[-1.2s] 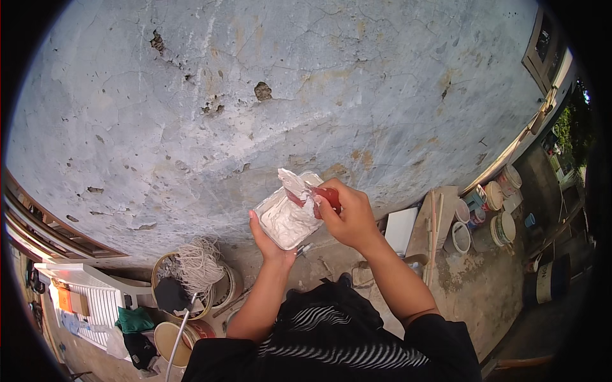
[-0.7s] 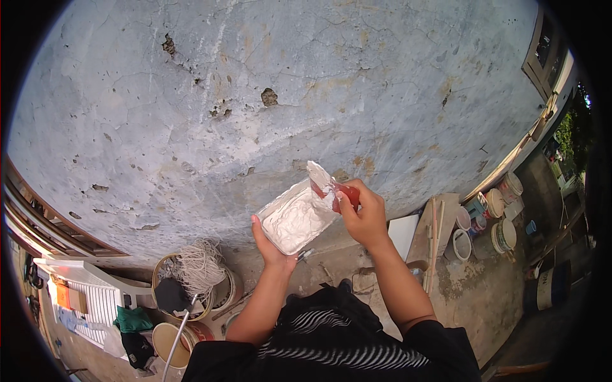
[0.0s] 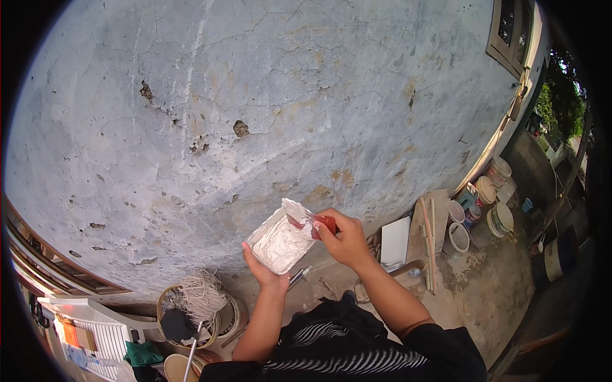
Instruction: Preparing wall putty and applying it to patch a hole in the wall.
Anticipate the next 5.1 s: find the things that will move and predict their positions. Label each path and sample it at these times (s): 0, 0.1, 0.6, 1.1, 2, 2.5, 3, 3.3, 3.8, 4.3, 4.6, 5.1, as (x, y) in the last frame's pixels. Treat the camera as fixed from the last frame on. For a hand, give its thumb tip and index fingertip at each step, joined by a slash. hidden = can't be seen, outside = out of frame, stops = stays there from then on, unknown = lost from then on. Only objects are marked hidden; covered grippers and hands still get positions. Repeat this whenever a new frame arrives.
rectangular tub of white putty: (279, 242) (281, 240) (298, 236) (291, 237) (285, 221) (291, 220) (297, 218) (283, 220) (260, 227) (243, 233) (237, 237) (230, 239)
red plastic putty scraper: (306, 220) (306, 221) (340, 210) (342, 207) (325, 195) (344, 182) (347, 184) (326, 192) (278, 169) (238, 158) (237, 154) (239, 162)
left hand: (241, 244)/(266, 226) (241, 243)/(266, 225) (256, 236)/(283, 219) (246, 239)/(274, 222) (240, 228)/(265, 206) unknown
right hand: (322, 222)/(322, 217) (317, 232)/(315, 225) (348, 214)/(348, 209) (359, 209)/(357, 201) (340, 197)/(337, 189) (353, 190)/(350, 183) (354, 194)/(350, 188) (339, 196)/(336, 189) (297, 183)/(291, 166) (249, 185)/(235, 171) (244, 180)/(230, 166) (245, 190)/(233, 174)

